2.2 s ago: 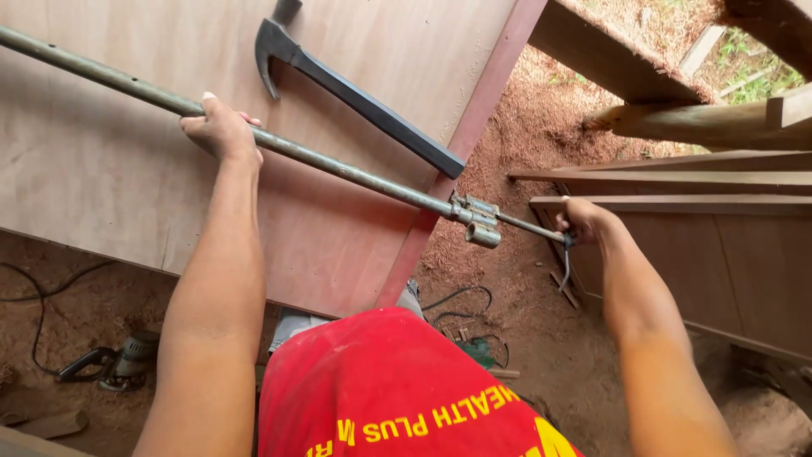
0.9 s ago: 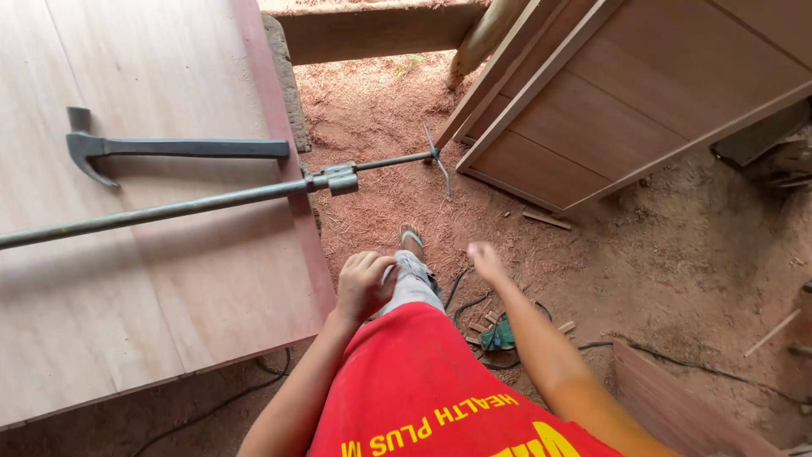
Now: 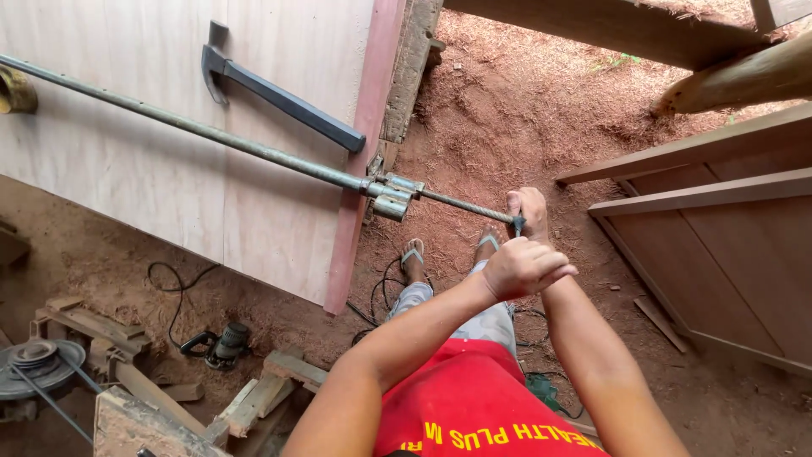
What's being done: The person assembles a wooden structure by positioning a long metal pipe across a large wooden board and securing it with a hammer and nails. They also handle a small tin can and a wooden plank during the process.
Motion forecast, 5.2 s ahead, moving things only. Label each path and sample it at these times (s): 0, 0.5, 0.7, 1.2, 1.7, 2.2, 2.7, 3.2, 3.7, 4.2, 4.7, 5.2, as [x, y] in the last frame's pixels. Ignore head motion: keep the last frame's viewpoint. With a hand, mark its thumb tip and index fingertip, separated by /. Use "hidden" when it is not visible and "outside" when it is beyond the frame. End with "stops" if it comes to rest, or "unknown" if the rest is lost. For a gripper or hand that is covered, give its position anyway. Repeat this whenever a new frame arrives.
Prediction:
black claw hammer: [273, 96] [273, 96] [273, 96] [273, 96] [273, 96] [273, 96] [273, 96] [273, 96] [273, 96] [308, 99] [225, 135] [187, 228]
long metal pipe clamp with crank: [247, 147] [261, 140] [261, 141] [255, 127] [239, 105] [264, 116] [144, 138] stops
left hand: [572, 278]/[558, 270] [592, 139]/[588, 148] [562, 156]/[562, 159] [540, 295]/[533, 282] [573, 211]/[572, 206] [565, 132]/[551, 141] [431, 279]/[431, 270] [307, 360]/[314, 360] [279, 403]/[287, 405] [235, 356]/[244, 353] [144, 299]/[152, 296] [119, 223]/[154, 226]
right hand: [510, 192]/[516, 204] [514, 243]/[517, 236] [534, 243]/[521, 247] [524, 195]/[533, 165] [490, 186]/[503, 197] [511, 193]/[504, 195] [556, 219]/[554, 219] [278, 203]/[288, 167] [299, 174]/[298, 132] [317, 172]/[329, 142] [210, 181]/[229, 172] [197, 264]/[212, 256]

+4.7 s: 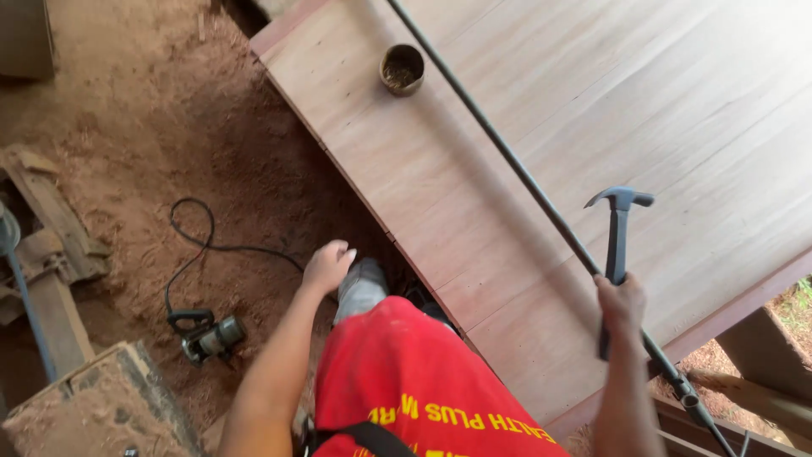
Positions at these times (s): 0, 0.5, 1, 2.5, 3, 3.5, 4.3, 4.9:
black claw hammer: [617, 254] [496, 258] [470, 238] [465, 247] [465, 247] [465, 247] [465, 247] [492, 227]
small nail: hidden hidden hidden hidden hidden hidden [431, 166] [402, 162]
left hand: [353, 252]/[346, 246] [356, 142]/[359, 163] [363, 125]/[362, 163] [293, 154]/[320, 181] [251, 148]/[277, 163] [332, 120]/[337, 131] [424, 165]/[429, 170] [405, 167]/[408, 171]
right hand: [595, 279]/[607, 285] [486, 299]/[502, 305] [452, 274]/[469, 283] [434, 113]/[429, 112] [433, 120]/[432, 120] [431, 106]/[432, 103] [430, 163]/[434, 163] [476, 230]/[491, 228]

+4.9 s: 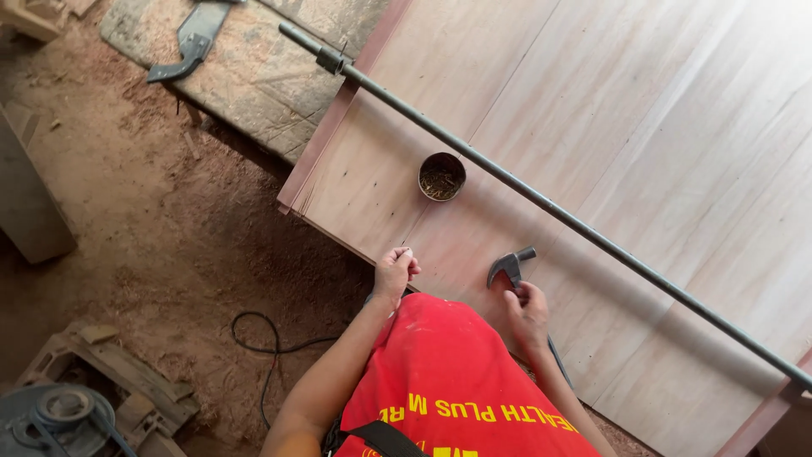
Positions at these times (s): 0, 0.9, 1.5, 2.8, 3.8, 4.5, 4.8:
black claw hammer: [520, 292] [525, 307] [440, 308] [304, 139] [327, 5] [335, 23] [341, 35]
small nail: [405, 248] [332, 208] [301, 101] outside outside hidden hidden
left hand: [410, 252]/[414, 253] [332, 203]/[336, 203] [302, 100]/[305, 104] outside outside outside outside
right hand: [505, 292]/[517, 281] [517, 329]/[543, 335] [410, 323]/[428, 341] [255, 154]/[272, 157] [303, 39]/[322, 42] [305, 37]/[322, 48] [307, 53]/[323, 64]

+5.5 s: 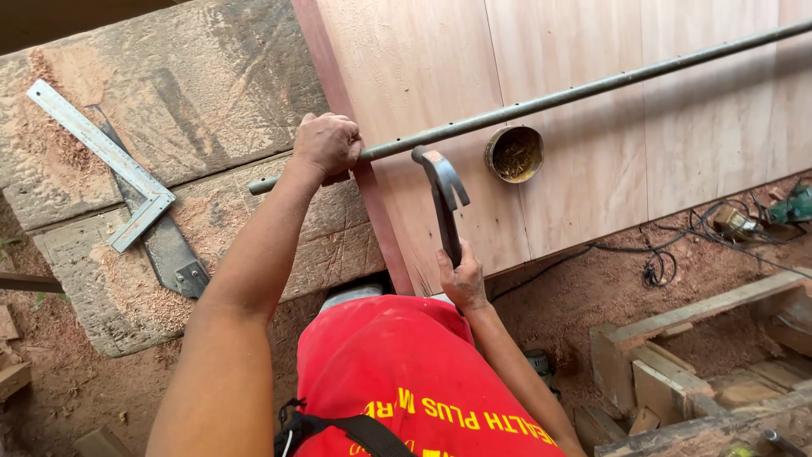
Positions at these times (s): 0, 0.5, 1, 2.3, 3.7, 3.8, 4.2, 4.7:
black claw hammer: [445, 209] [427, 202] [418, 187] [412, 170] [415, 174] [420, 165] [500, 229] [570, 333]
left hand: [353, 141]/[351, 148] [342, 147]/[340, 163] [344, 148]/[344, 161] [341, 151]/[341, 163] [345, 145]/[347, 158] [346, 144]/[348, 156] [346, 132]/[348, 147] [561, 141]/[570, 141]
right hand: [439, 249]/[449, 236] [429, 237]/[441, 224] [425, 224]/[435, 214] [426, 204]/[439, 198] [424, 207]/[438, 206] [424, 205]/[439, 205] [478, 263]/[486, 266] [544, 353]/[540, 366]

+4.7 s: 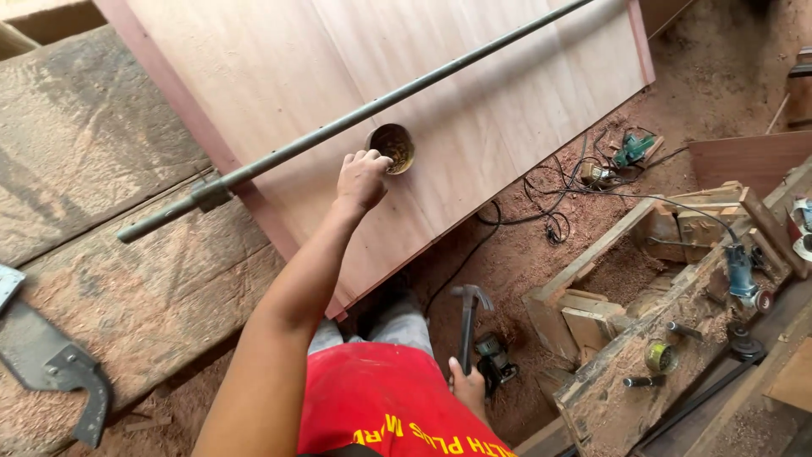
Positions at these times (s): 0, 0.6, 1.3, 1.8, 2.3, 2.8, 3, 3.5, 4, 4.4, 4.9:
black claw hammer: [467, 333] [519, 342] [578, 262] [610, 184] [617, 119] [627, 98] [621, 100] [605, 92] [583, 99] [577, 88] [581, 84]
small tin can of nails: [391, 149] [391, 149] [391, 149] [391, 149] [391, 149] [391, 149] [391, 149] [391, 149] [391, 149] [384, 109] [422, 104]
left hand: [381, 168]/[389, 166] [363, 170]/[355, 168] [375, 169]/[361, 173] [410, 155]/[401, 150] [523, 74]/[521, 67] [582, 1]/[579, 0] [577, 3]/[574, 3] [532, 85]/[525, 89] [487, 133]/[462, 141] [429, 127]/[396, 131] [437, 127]/[425, 121]
right hand: [451, 360]/[453, 375] [501, 361]/[503, 374] [570, 277]/[572, 293] [607, 196]/[608, 208] [622, 136]/[622, 146] [629, 116]/[629, 125] [626, 117]/[626, 127] [613, 114]/[615, 122] [594, 116]/[593, 121] [583, 108]/[584, 114] [584, 107]/[588, 114]

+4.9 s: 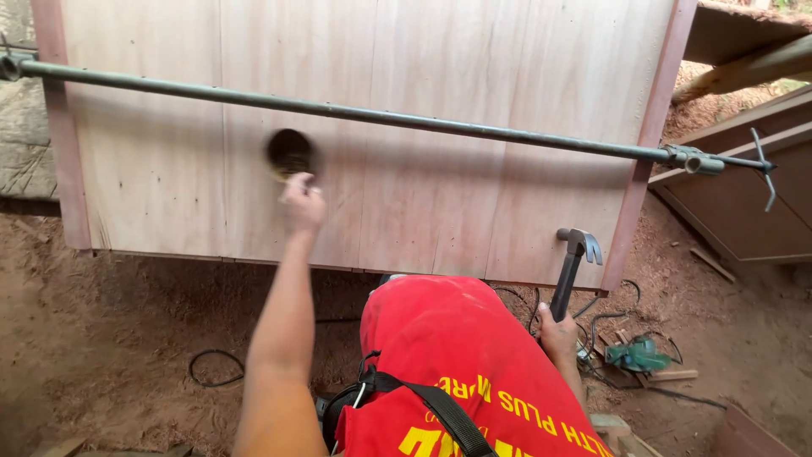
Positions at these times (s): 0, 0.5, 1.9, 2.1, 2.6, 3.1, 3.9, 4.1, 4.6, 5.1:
small tin can of nails: [292, 155] [420, 186] [447, 194] stops
left hand: [306, 188]/[300, 174] [416, 222]/[413, 209] [418, 188]/[413, 186] [410, 184]/[414, 179] [419, 190]/[419, 195] [425, 191]/[431, 190] [433, 184]/[434, 175] [428, 172]/[434, 170] [428, 164]/[434, 158] [591, 133]/[590, 128]
right hand: [543, 304]/[544, 316] [540, 302]/[542, 312] [537, 303]/[538, 314] [538, 303]/[539, 313] [540, 303]/[541, 315] [542, 305]/[543, 314] [542, 302]/[544, 313] [544, 301]/[546, 312] [534, 297]/[536, 309] [562, 304]/[566, 305]

